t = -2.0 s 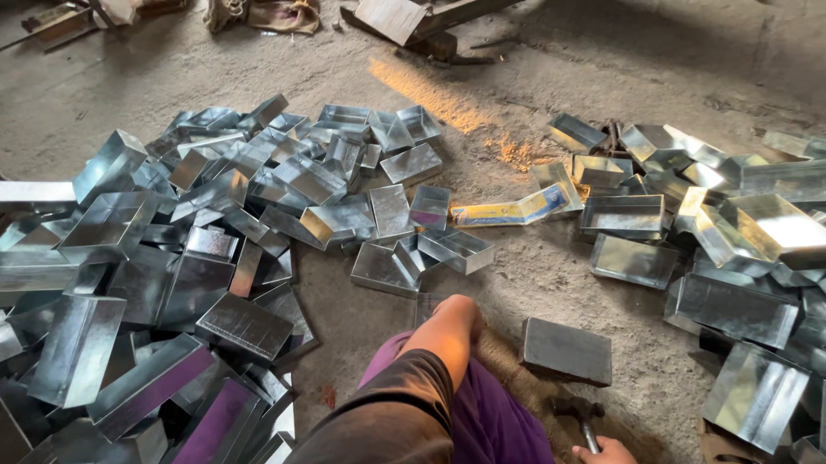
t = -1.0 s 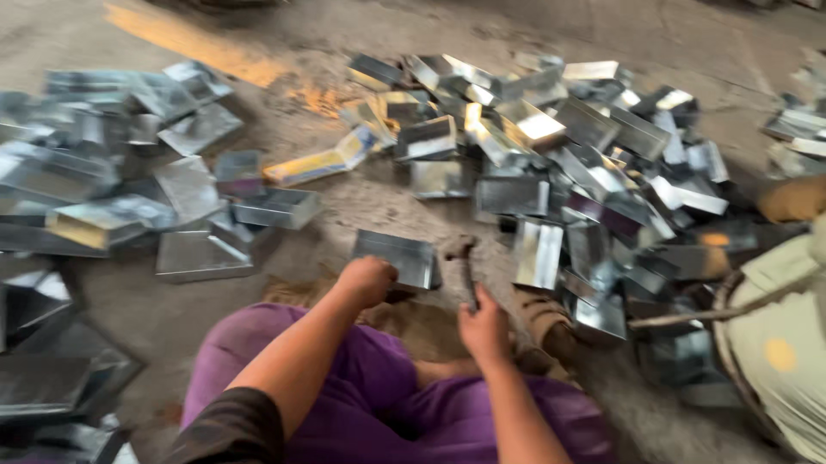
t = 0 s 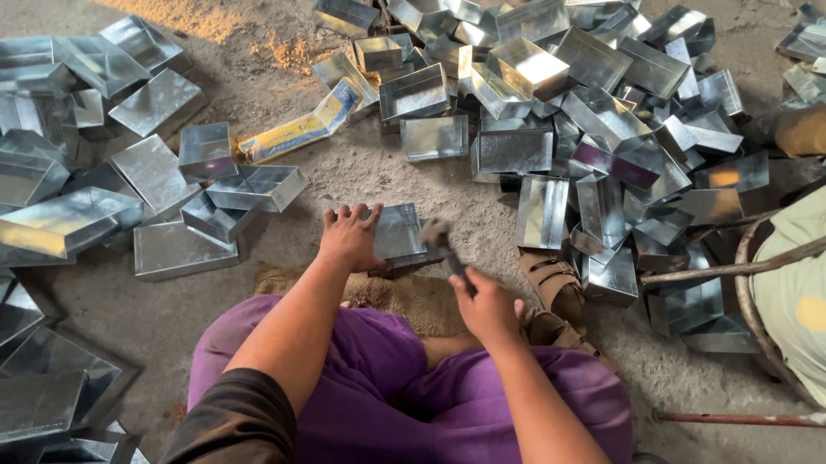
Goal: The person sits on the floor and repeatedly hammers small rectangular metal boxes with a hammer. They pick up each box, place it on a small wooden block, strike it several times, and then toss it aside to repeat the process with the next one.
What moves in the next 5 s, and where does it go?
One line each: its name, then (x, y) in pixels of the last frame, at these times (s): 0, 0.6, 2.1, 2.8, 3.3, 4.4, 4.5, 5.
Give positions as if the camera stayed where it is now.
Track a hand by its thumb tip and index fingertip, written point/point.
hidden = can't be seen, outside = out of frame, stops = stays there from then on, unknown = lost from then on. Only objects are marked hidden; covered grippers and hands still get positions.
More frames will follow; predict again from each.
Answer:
ball-peen hammer: (453, 262) (465, 259) (488, 246) (577, 194) (600, 242) (536, 231) (604, 237) (479, 256)
rectangular metal box: (385, 233) (383, 236) (402, 248) (431, 234) (383, 228) (409, 234) (426, 222) (414, 210)
left hand: (385, 271)/(377, 202) (385, 275)/(372, 207) (389, 226)/(385, 222) (405, 230)/(404, 211) (394, 222)/(407, 218) (417, 276)/(403, 191) (424, 268)/(401, 181) (415, 256)/(385, 183)
right hand: (456, 274)/(462, 270) (463, 273)/(470, 269) (483, 268)/(489, 259) (543, 243)/(568, 203) (561, 265)/(569, 251) (529, 259)/(538, 244) (588, 268)/(592, 257) (478, 278)/(487, 264)

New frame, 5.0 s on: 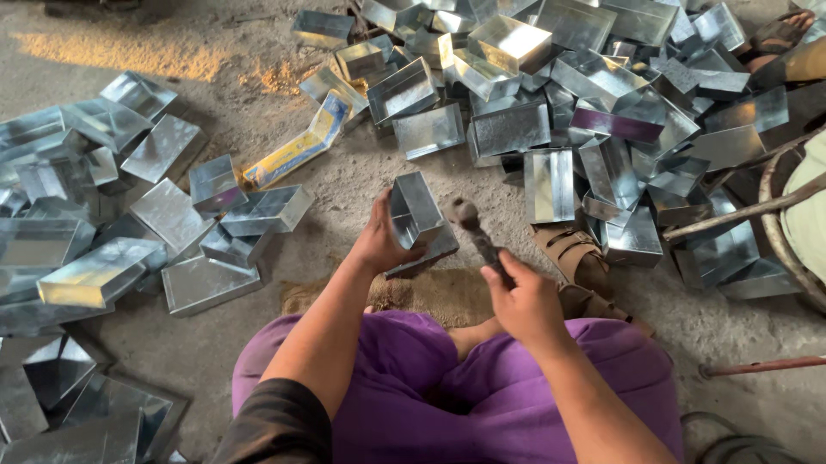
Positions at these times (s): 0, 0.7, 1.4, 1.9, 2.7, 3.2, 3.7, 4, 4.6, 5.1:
ball-peen hammer: (484, 245) (506, 253) (500, 260) (558, 221) (709, 209) (490, 201) (553, 205) (492, 221) (480, 236) (450, 238)
rectangular metal box: (416, 209) (399, 237) (384, 248) (392, 241) (436, 233) (435, 232) (390, 237) (390, 234) (396, 249) (391, 247)
left hand: (424, 254)/(383, 187) (415, 273)/(392, 203) (362, 237)/(363, 211) (391, 240)/(398, 226) (411, 229)/(411, 219) (406, 228)/(409, 214) (396, 228)/(408, 222) (399, 227)/(410, 221) (390, 229)/(395, 216) (391, 289)/(396, 213)
right hand: (486, 267)/(493, 252) (499, 263)/(498, 273) (490, 268)/(492, 278) (532, 249)/(541, 231) (615, 235)/(613, 223) (483, 232)/(487, 209) (526, 240)/(521, 237) (489, 242)/(495, 223) (480, 257)/(492, 237) (451, 247)/(457, 232)

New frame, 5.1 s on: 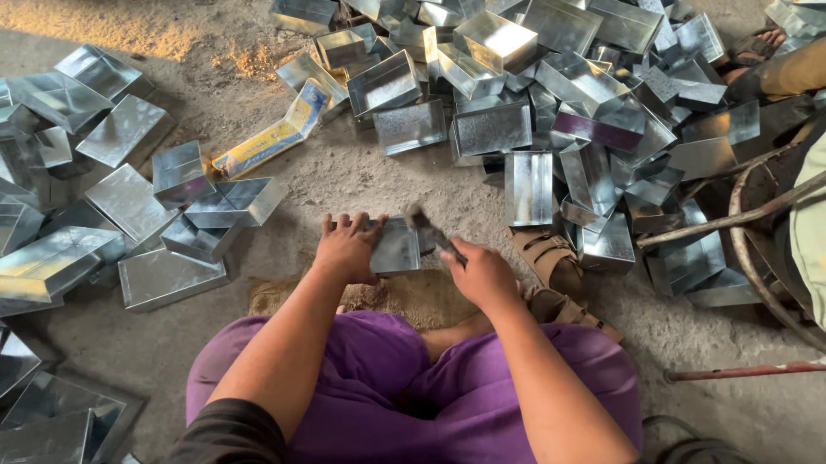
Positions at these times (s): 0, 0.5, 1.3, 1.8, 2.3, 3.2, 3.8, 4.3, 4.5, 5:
ball-peen hammer: (441, 240) (440, 255) (473, 244) (488, 245) (488, 244) (456, 183) (515, 213) (472, 240) stops
rectangular metal box: (379, 246) (374, 238) (372, 243) (358, 252) (380, 250) (422, 225) (375, 232) (372, 240) (377, 226) (351, 253)
left hand: (378, 289)/(386, 211) (372, 280)/(377, 205) (378, 271)/(360, 206) (365, 242)/(343, 224) (387, 257)/(358, 206) (393, 228)/(391, 206) (387, 225)/(400, 215) (378, 223)/(388, 196) (383, 240)/(382, 209) (387, 271)/(359, 211)
right hand: (442, 249)/(448, 234) (444, 267)/(452, 261) (470, 261)/(474, 264) (478, 263)/(478, 249) (482, 254)/(485, 258) (451, 219)/(452, 206) (500, 240)/(502, 230) (472, 259)/(482, 241) (470, 257)/(478, 241) (472, 258)/(476, 248)

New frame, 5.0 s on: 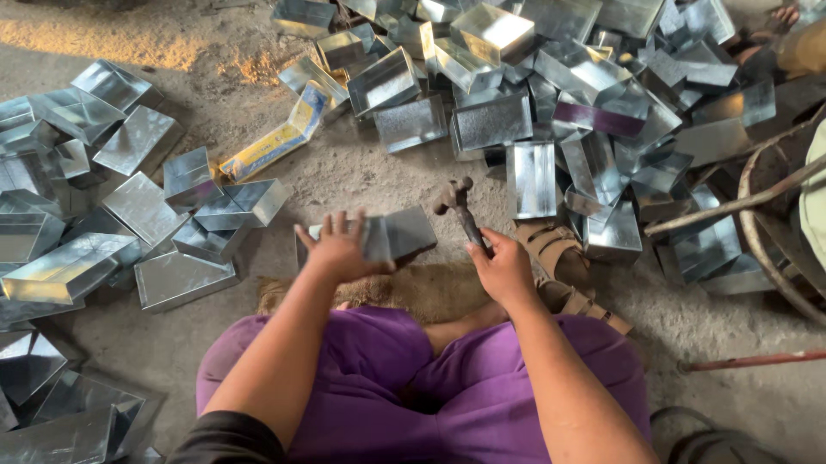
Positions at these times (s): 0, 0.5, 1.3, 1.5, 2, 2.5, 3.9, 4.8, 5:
ball-peen hammer: (469, 226) (463, 225) (428, 246) (439, 238) (454, 232) (449, 255) (466, 214) (471, 237) (477, 237)
rectangular metal box: (348, 244) (354, 230) (356, 227) (361, 229) (466, 275) (776, 27) hidden hidden hidden
rectangular metal box: (52, 441) (52, 441) (52, 441) (52, 441) hidden hidden outside (133, 316) (124, 309)
rectangular metal box: (95, 406) (95, 406) (95, 406) (95, 406) hidden hidden (105, 367) (181, 310) (237, 315)
left hand: (385, 260)/(356, 202) (384, 275)/(369, 199) (375, 267)/(359, 195) (375, 268)/(356, 198) (419, 310)/(445, 224) (484, 170)/(476, 105) (164, 359)/(108, 356) (257, 291)/(225, 269) (224, 280)/(170, 253)
right hand: (468, 243)/(473, 232) (461, 244)/(468, 228) (435, 264)/(445, 252) (441, 256)/(449, 241) (438, 259)/(441, 246) (441, 268)/(449, 236) (458, 239)/(464, 231) (462, 248)/(463, 233) (465, 249)/(465, 230)

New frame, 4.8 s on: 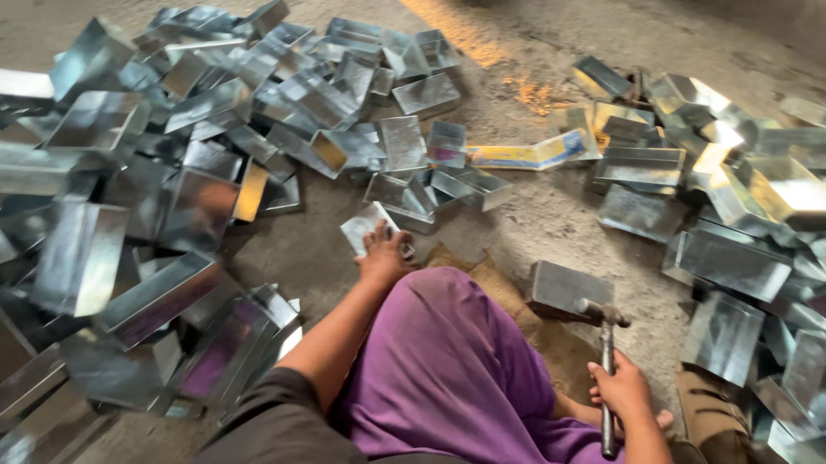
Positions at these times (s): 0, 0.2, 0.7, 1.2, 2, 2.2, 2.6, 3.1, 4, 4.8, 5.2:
ball-peen hammer: (607, 361) (611, 365) (627, 340) (612, 331) (649, 329) (614, 318) (663, 334) (782, 367) (769, 357) (661, 335) outside
rectangular metal box: (377, 229) (403, 226) (544, 269) (544, 267) (545, 284) (546, 283) (567, 283) (562, 290) (594, 267) (602, 267) (555, 284)
rectangular metal box: (361, 241) (405, 276) (391, 257) stops
left hand: (418, 268)/(410, 237) (418, 245)/(404, 202) (505, 241)/(501, 221) (501, 245)/(501, 224) (498, 255)/(506, 235) (499, 253)/(508, 235) (531, 280)/(531, 232) (548, 291)/(527, 248) (553, 310)/(554, 238) (560, 308)/(561, 242) (541, 283)/(528, 281)
right hand: (591, 364)/(599, 351) (594, 366)/(603, 350) (614, 354)/(633, 340) (620, 351)/(631, 328) (640, 345)/(653, 329) (617, 342)/(630, 321) (650, 353)/(660, 338) (744, 378)/(743, 379) (747, 374)/(765, 364) (650, 352)/(664, 339) (778, 399)/(781, 390)

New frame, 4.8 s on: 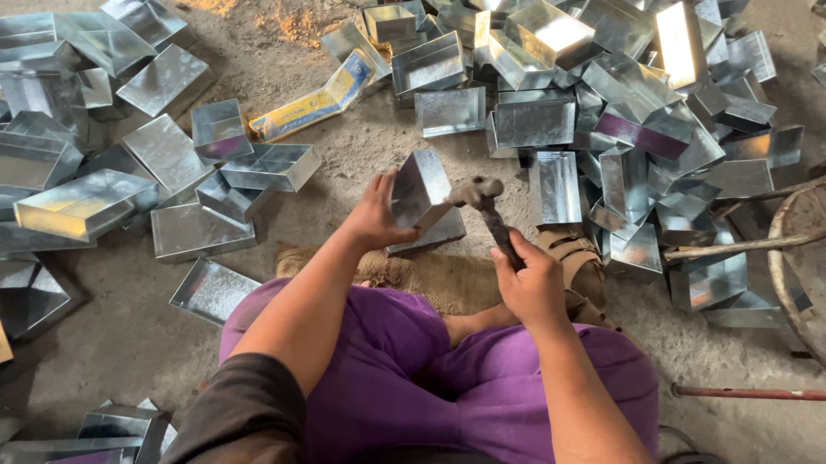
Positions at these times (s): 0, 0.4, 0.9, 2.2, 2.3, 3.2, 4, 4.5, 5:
ball-peen hammer: (497, 228) (650, 237) (515, 229) (483, 153) (559, 107) (460, 184) (497, 242) (450, 248) (460, 242)
rectangular metal box: (419, 193) (389, 229) (395, 231) (439, 206) (441, 205) (435, 214) (391, 203) stops
left hand: (417, 237)/(390, 171) (389, 223)/(384, 222) (398, 243)/(376, 191) (410, 210)/(408, 188) (411, 209)/(409, 188) (407, 210)/(404, 184) (372, 205)/(352, 183) (370, 197)/(365, 185) (369, 198)/(364, 192)
right hand: (494, 250)/(500, 230) (587, 254)/(589, 241) (503, 246)/(509, 244) (485, 189)/(494, 167) (532, 167)/(545, 150) (464, 207)/(475, 180) (495, 261)/(500, 247) (460, 266)/(466, 248) (466, 264)/(473, 247)

